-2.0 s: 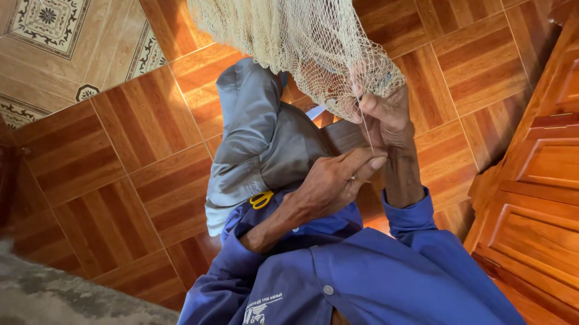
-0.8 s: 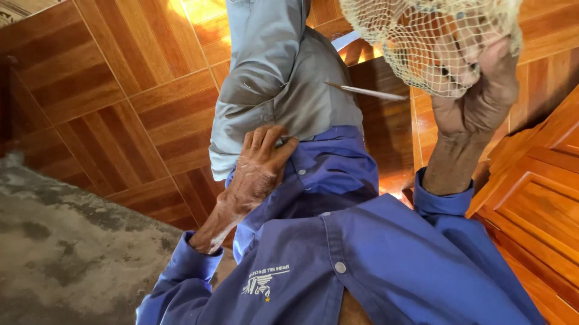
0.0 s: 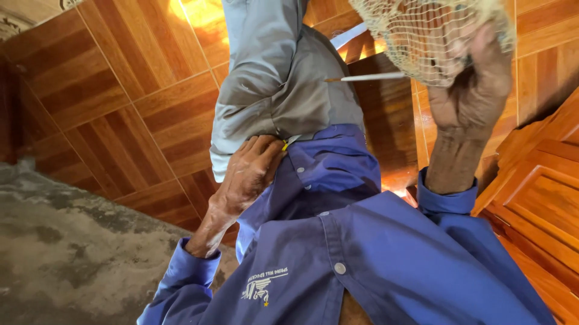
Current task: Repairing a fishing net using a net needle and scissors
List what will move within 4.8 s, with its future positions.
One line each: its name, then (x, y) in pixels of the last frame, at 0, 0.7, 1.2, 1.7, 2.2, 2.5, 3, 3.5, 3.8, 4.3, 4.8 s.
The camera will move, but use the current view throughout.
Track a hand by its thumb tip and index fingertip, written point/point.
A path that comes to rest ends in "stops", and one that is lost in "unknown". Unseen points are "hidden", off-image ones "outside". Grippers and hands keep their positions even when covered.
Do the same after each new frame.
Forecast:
yellow-handled scissors: (284, 145) (275, 155) (285, 132) (404, 67) (413, 52) (415, 53) (415, 63) (414, 53) stops
cream mesh fishing net: (430, 34) (412, 15) (408, 18) (396, 7) (400, 7) (398, 6) (398, 3) (394, 3) stops
slim net needle: (366, 78) (374, 84) (374, 85) (388, 83) (392, 81) (391, 85) (395, 86) (392, 89) (393, 86) stops
left hand: (284, 152)/(286, 143) (267, 157)/(282, 143) (276, 162)/(304, 119) (381, 107)/(400, 55) (387, 89)/(406, 39) (388, 91)/(412, 40) (395, 104)/(421, 60) (389, 92)/(411, 42) (386, 94)/(408, 43) (393, 94)/(414, 49) (391, 89)/(411, 43)
right hand: (481, 31)/(469, 6) (452, 38)/(442, 39) (445, 40)/(434, 42) (447, 46)/(441, 53) (459, 46)/(440, 35) (456, 48)/(446, 46) (460, 47)/(445, 52) (459, 48)/(436, 35) (460, 47)/(435, 38) (457, 50)/(437, 37) (455, 47)/(437, 35)

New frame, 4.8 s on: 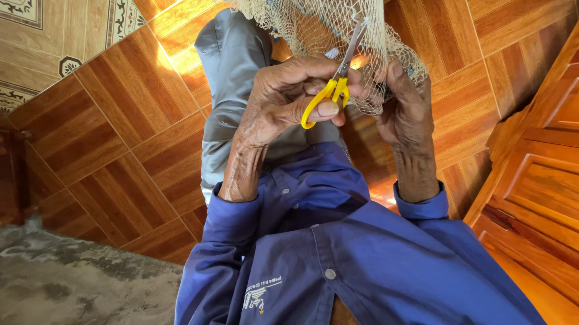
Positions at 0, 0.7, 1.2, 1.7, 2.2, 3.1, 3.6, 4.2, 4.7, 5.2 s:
cream mesh fishing net: (333, 38) (332, 38) (332, 37) (332, 38) (330, 34) (322, 32) (322, 31) (322, 32) (321, 31) (325, 34)
left hand: (334, 112)/(343, 72) (332, 117)/(340, 76) (334, 111)/(346, 74) (336, 112)/(347, 75) (335, 112)/(347, 75) (328, 120)/(340, 80) (325, 121)/(334, 81) (328, 118)/(338, 80) (329, 117)/(340, 81) (330, 116)/(344, 80)
right hand: (393, 66)/(377, 58) (394, 66)/(372, 59) (393, 67)/(362, 63) (394, 67)/(368, 64) (392, 66)/(370, 62) (390, 71)/(370, 65) (391, 72)/(362, 64) (391, 72)/(363, 64) (388, 72)/(362, 72) (389, 67)/(367, 77)

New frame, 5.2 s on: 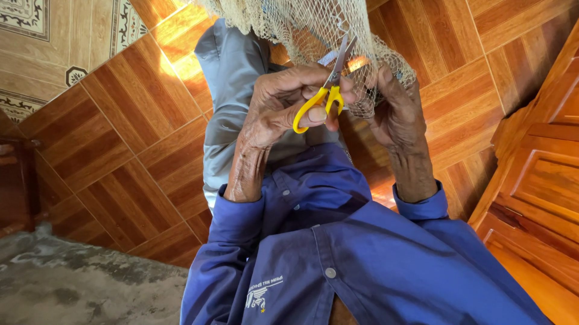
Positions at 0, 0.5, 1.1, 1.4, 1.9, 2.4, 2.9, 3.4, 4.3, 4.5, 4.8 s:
yellow-handled scissors: (330, 88) (327, 89) (324, 88) (327, 88) (325, 88) (318, 83) (315, 85) (315, 89) (331, 110) stops
cream mesh fishing net: (318, 38) (320, 41) (321, 40) (320, 39) (315, 36) (301, 23) (298, 21) (295, 20) (305, 21) (303, 25) (306, 29)
left hand: (324, 117)/(337, 83) (321, 117)/(333, 84) (316, 113)/(326, 82) (320, 114)/(334, 83) (318, 112)/(329, 83) (312, 114)/(324, 80) (311, 116)/(322, 81) (308, 120)/(321, 86) (327, 137)/(342, 110) (328, 132)/(341, 105) (323, 135)/(339, 108)
right hand: (383, 68)/(361, 79) (382, 73)/(356, 69) (383, 73)/(353, 70) (383, 73)/(353, 72) (382, 72)/(352, 71) (379, 55)/(358, 73) (383, 62)/(362, 74) (392, 60)/(367, 71) (383, 79)/(362, 80) (382, 82)/(364, 76) (392, 74)/(368, 80)

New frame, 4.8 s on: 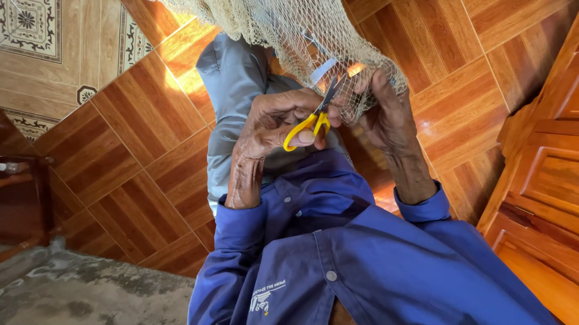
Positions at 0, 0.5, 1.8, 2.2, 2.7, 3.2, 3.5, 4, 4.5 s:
yellow-handled scissors: (319, 114) (306, 110) (277, 87) (288, 84) (255, 92) (285, 103) (272, 101) (283, 107) (295, 98)
cream mesh fishing net: (299, 41) (298, 40) (303, 43) (294, 45) (295, 45) (233, 32) (206, 36) (211, 31) (238, 27)
slim net needle: hidden (335, 116) (322, 117) (322, 117) (318, 114) hidden hidden hidden hidden
left hand: (317, 140)/(331, 114) (301, 135)/(316, 102) (309, 97)/(275, 81) (318, 93)/(282, 86) (285, 102)/(254, 96) (315, 113)/(275, 106) (301, 108)/(265, 104) (304, 117)/(278, 106) (308, 127)/(301, 85)
right hand: (383, 79)/(361, 86) (378, 79)/(365, 87) (362, 80)/(355, 82) (354, 86)/(360, 76) (362, 72)/(354, 75) (331, 61)/(329, 60) (266, 56)/(258, 59) (271, 42)/(273, 38) (313, 46)/(312, 43)

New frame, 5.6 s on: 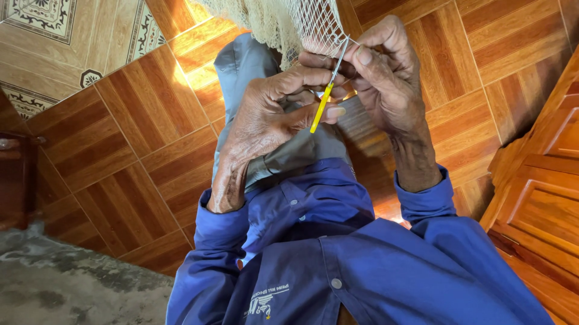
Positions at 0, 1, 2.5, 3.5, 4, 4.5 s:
yellow-handled scissors: (329, 87) (327, 84) (304, 81) (292, 178) stops
cream mesh fishing net: (289, 25) (287, 26) (283, 30) (278, 40) (276, 31) (292, 35)
left hand: (338, 116)/(340, 80) (330, 103)/(338, 82) (297, 90)/(300, 63) (299, 180)/(296, 179) (294, 167)/(291, 160) (341, 119)/(341, 102)
right hand: (362, 55)/(363, 54) (356, 57)/(357, 53) (362, 70)/(358, 62) (349, 52)/(348, 49) (343, 48)/(342, 47) (364, 41)/(361, 43)

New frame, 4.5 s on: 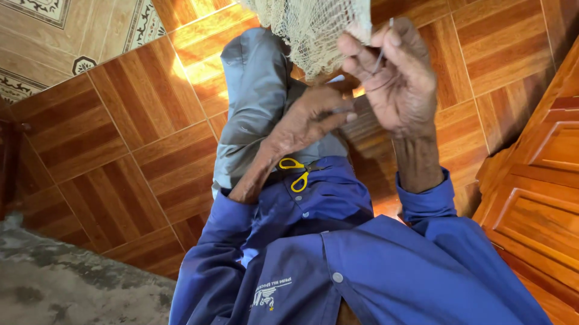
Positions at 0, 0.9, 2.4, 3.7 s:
cream mesh fishing net: (317, 29) (346, 13) (276, 22) (305, 43)
left hand: (354, 116)/(357, 99) (234, 118)/(247, 121) (274, 40)/(276, 44) (269, 53)/(263, 67)
right hand: (388, 39)/(385, 40) outside/(493, 6) (312, 42)/(301, 39) (361, 70)/(344, 51)

